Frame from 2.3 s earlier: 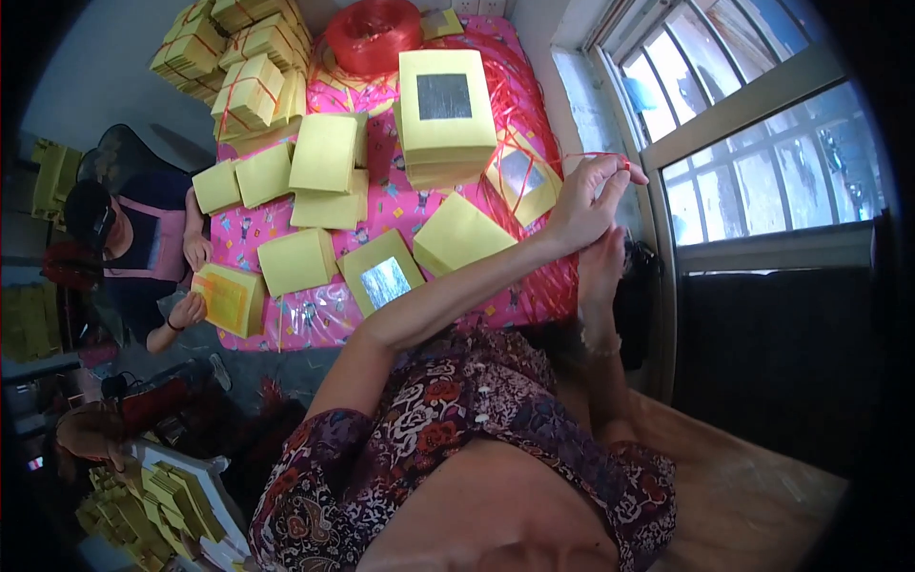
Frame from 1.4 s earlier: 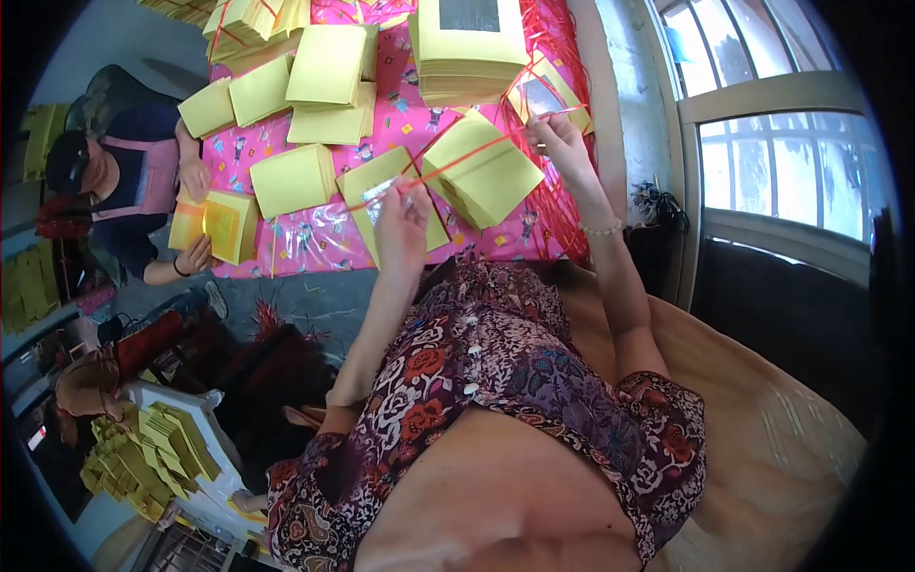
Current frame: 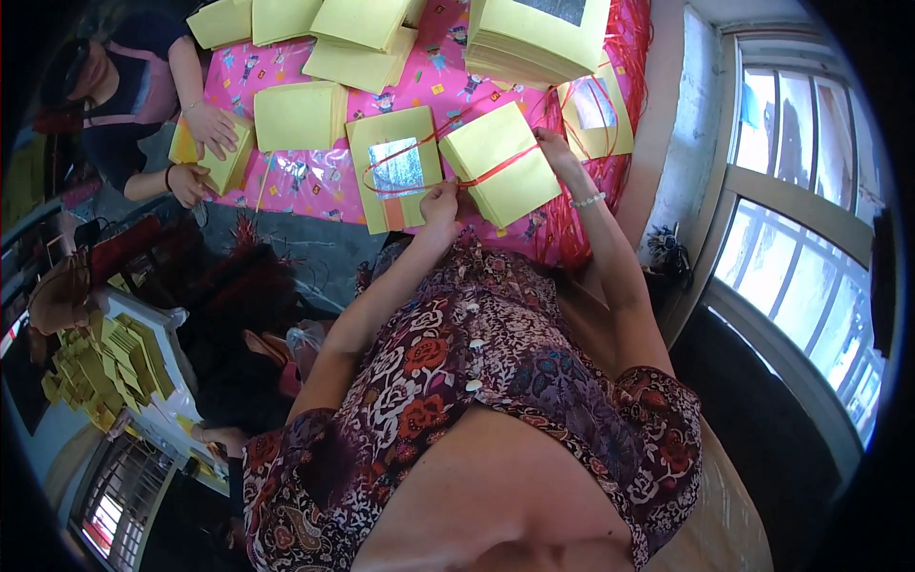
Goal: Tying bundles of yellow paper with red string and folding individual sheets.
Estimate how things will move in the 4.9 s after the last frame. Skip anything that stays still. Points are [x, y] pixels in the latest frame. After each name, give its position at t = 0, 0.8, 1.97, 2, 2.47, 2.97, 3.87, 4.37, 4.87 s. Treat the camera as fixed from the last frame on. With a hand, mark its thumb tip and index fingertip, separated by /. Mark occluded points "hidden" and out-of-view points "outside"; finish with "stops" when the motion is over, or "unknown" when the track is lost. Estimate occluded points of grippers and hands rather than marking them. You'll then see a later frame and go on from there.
red plastic string: [489, 172] [491, 182] [472, 190] [472, 191] [522, 116] [523, 159] [523, 133] [495, 162] [473, 123]
stack of folded yellow paper: [499, 164] [499, 172] [533, 176] [530, 182] [503, 184] [511, 188] [501, 183] [512, 202] [533, 256]
left hand: [453, 175]/[457, 181] [440, 180]/[446, 182] [455, 124]/[472, 126] [457, 127]/[473, 129] [484, 198]/[498, 194] [507, 170]/[503, 161] [511, 155]/[511, 150] [515, 142]/[527, 137] [458, 111]/[471, 112]
right hand: [523, 140]/[519, 139] [516, 147]/[513, 143] [568, 131]/[554, 129] [566, 129]/[552, 128] [536, 142]/[530, 146] [527, 143]/[523, 141] [533, 154]/[545, 147] [490, 225]/[504, 199] [500, 218]/[509, 203]

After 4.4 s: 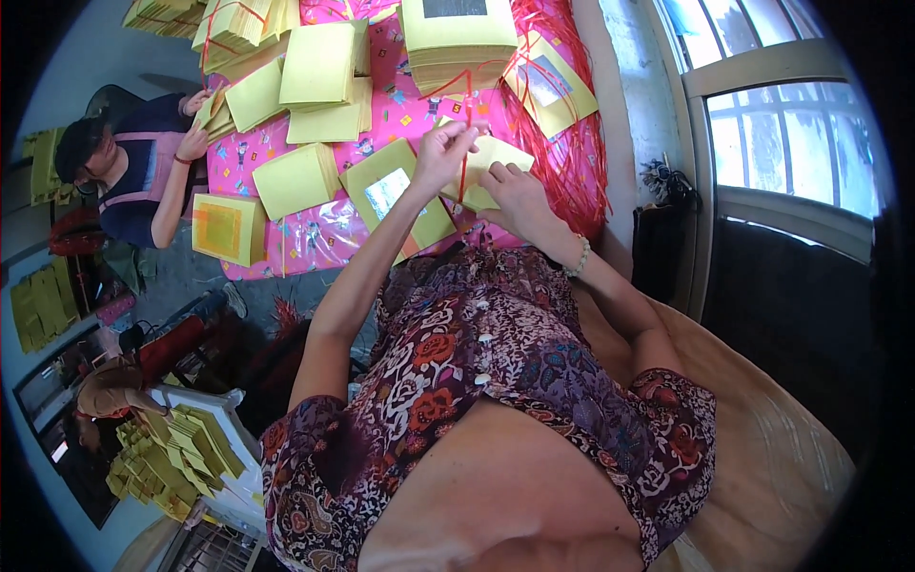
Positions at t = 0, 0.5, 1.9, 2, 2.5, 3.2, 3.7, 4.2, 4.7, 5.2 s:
red plastic string: [466, 154] [434, 128] [443, 133] [444, 132] [450, 133] [474, 144] [480, 146] [469, 144] [441, 134] [431, 125]
folded yellow paper sheet: [489, 166] [476, 161] [485, 147] [485, 148] [549, 124] [510, 175] [511, 177] [504, 177] [492, 168] [484, 169]
left hand: [475, 130]/[485, 123] [417, 123]/[430, 120] [420, 135]/[430, 125] [417, 136]/[429, 126] [415, 136]/[424, 126] [454, 142]/[466, 138] [471, 157]/[476, 152] [458, 150]/[465, 142] [434, 134]/[446, 127] [429, 134]/[442, 128]
right hand: [486, 214]/[488, 185] [491, 204]/[494, 188] [500, 191]/[501, 179] [502, 189]/[503, 177] [572, 163]/[562, 153] [496, 206]/[487, 201] [552, 192]/[550, 191] [544, 197]/[547, 198] [531, 192]/[531, 193] [520, 194]/[521, 197]

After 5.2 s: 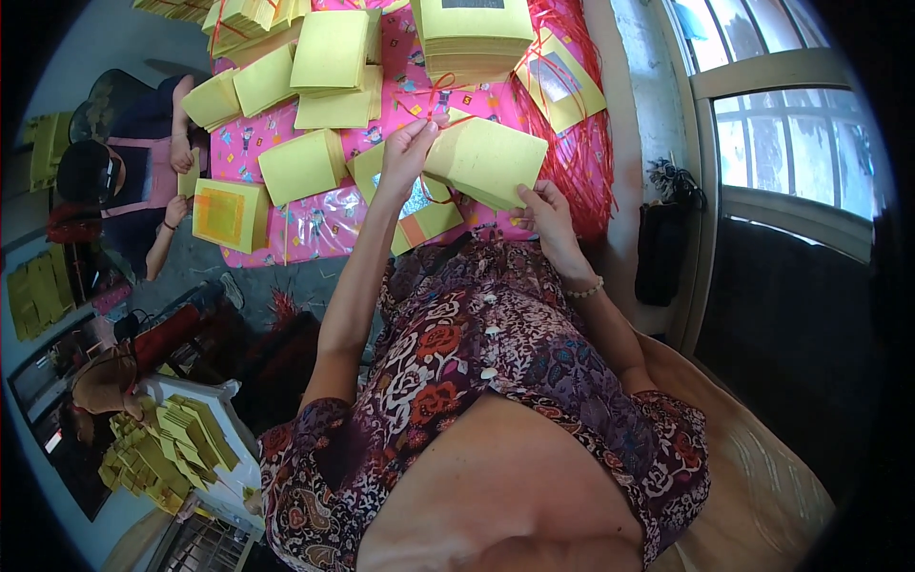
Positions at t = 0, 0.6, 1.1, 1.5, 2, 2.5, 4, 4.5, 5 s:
red plastic string: [436, 114] [438, 119] [447, 127] [445, 125] [491, 127] [481, 127] [471, 128] [466, 133] [477, 156]
folded yellow paper sheet: [488, 160] [486, 163] [486, 162] [485, 164] [506, 169] hidden hidden hidden hidden
left hand: [434, 123]/[447, 118] [434, 123]/[445, 118] [435, 126]/[447, 122] [441, 127]/[452, 121] [496, 141]/[509, 134] [488, 141]/[495, 135] [490, 162]/[465, 133] [476, 150]/[456, 119] [459, 140]/[440, 106]
right hand: [522, 186]/[523, 190] [521, 187]/[521, 191] [516, 190]/[519, 194] [512, 192]/[516, 196] [509, 196]/[517, 199] [489, 125]/[498, 121] [490, 120]/[480, 129] [488, 149]/[485, 142] [517, 188]/[512, 192]

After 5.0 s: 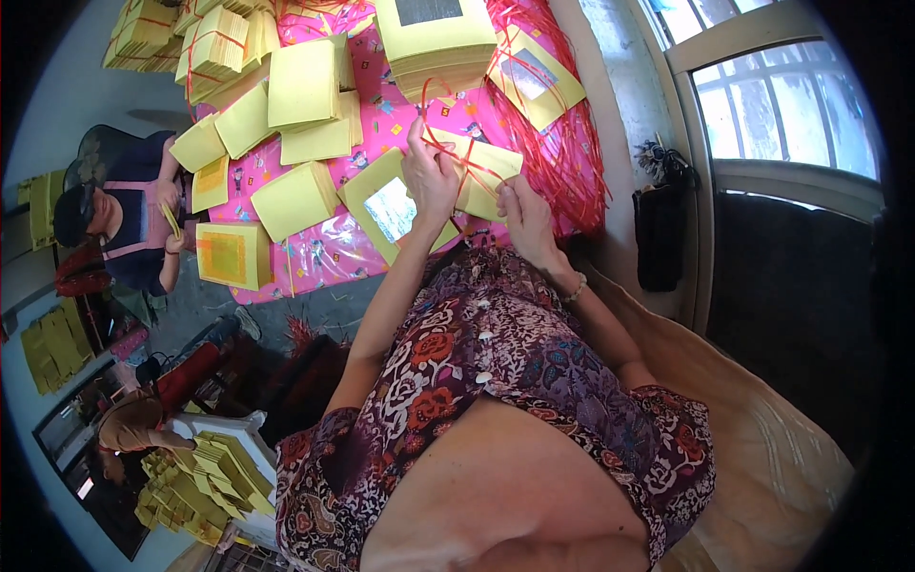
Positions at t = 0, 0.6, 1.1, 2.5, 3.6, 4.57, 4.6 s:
red plastic string: [465, 163] [464, 175] [462, 174] [460, 177] [447, 185] [460, 152] [459, 151]
stack of folded yellow paper: [475, 174] [475, 174] [475, 174] [475, 174] [453, 185] [457, 163] [456, 162]
left hand: [446, 149]/[421, 119] [425, 149]/[402, 139] [418, 151]/[397, 141] [396, 158]/[401, 153] [405, 154]/[403, 165] [394, 120]/[409, 115] [393, 121]/[408, 116]
right hand: [508, 189]/[504, 193] [523, 196]/[515, 204] [542, 200]/[542, 199] [525, 185]/[517, 187] [500, 185]/[498, 193] [518, 143]/[507, 141] [517, 143]/[506, 141]

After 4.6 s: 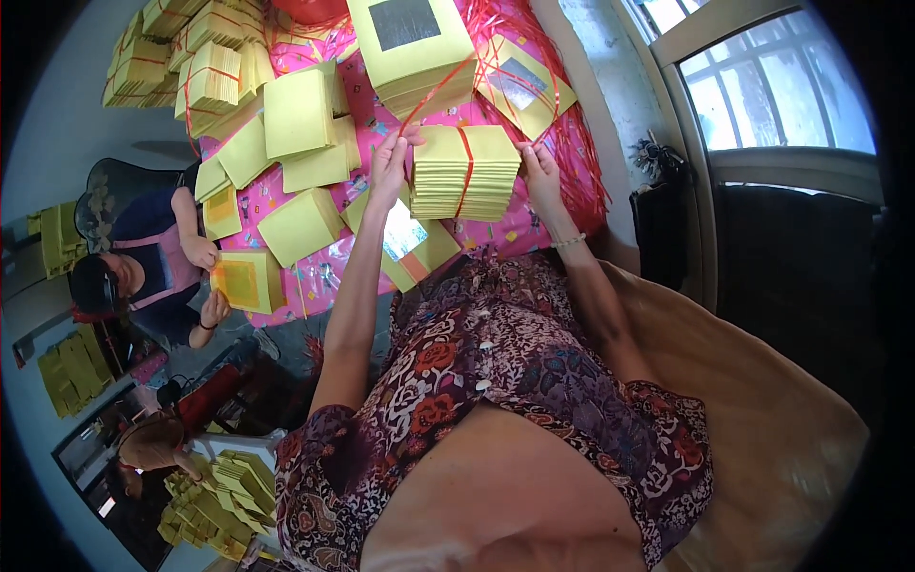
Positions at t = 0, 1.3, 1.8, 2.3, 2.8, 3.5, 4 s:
red plastic string: [470, 160] [448, 171] [452, 179] [472, 160] [449, 166] [476, 180] [470, 178]
stack of folded yellow paper: [465, 172] [451, 186] [452, 184] [452, 184] [452, 184] [461, 188] [462, 187]
left hand: [404, 136]/[417, 130] [485, 171]/[487, 169] [499, 179]/[495, 179] [487, 180]/[496, 172] [487, 182]/[500, 172] [473, 187]/[471, 184] [464, 179]/[465, 177]
right hand: [527, 147]/[516, 146] [507, 184]/[497, 173] [507, 167]/[505, 158] [518, 181]/[518, 176] [498, 171]/[487, 167] [515, 175]/[520, 170] [514, 174]/[519, 172]

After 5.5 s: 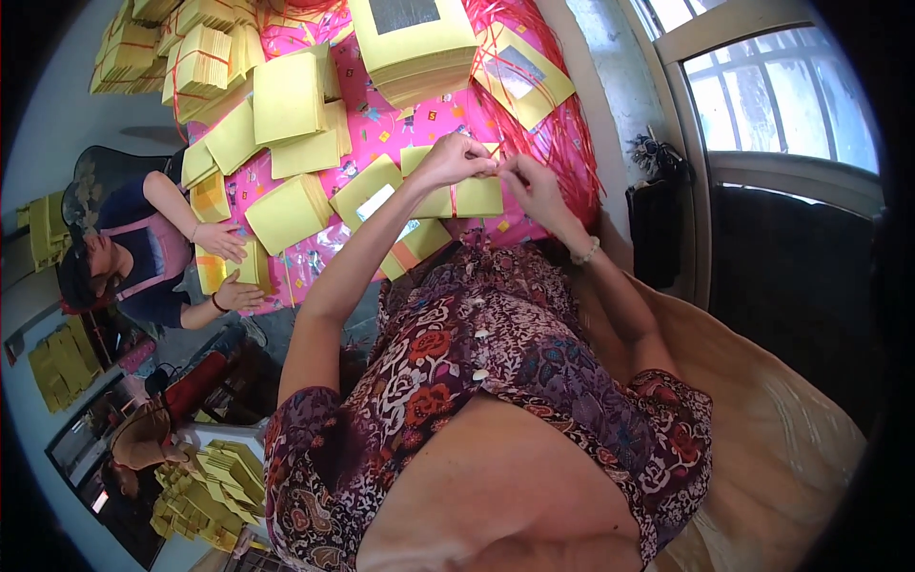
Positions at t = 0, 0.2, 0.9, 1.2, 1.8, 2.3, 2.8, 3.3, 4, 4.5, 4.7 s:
red plastic string: [479, 169] [486, 168] [453, 157] [454, 156] [473, 175] [459, 174] [461, 169] [458, 161] stops
stack of folded yellow paper: [453, 183] [453, 183] [453, 183] [453, 183] [453, 183] [457, 178] [459, 174] [458, 163] stops
left hand: [491, 168]/[488, 169] [489, 174]/[490, 169] [485, 176]/[489, 169] [485, 173]/[490, 168] [466, 180]/[466, 179] [410, 165]/[413, 157] [418, 129]/[431, 140] [440, 137]/[412, 125] [415, 139]/[416, 143] [436, 166]/[425, 152] [439, 168]/[427, 156]
right hand: [503, 175]/[506, 171] [501, 186]/[504, 179] [492, 176]/[492, 172] [496, 169]/[492, 159] [508, 170]/[515, 167] [503, 168]/[491, 162] [509, 133]/[495, 161] [507, 130]/[498, 132] [525, 146]/[506, 133] [516, 178]/[507, 160] [508, 177]/[510, 159]

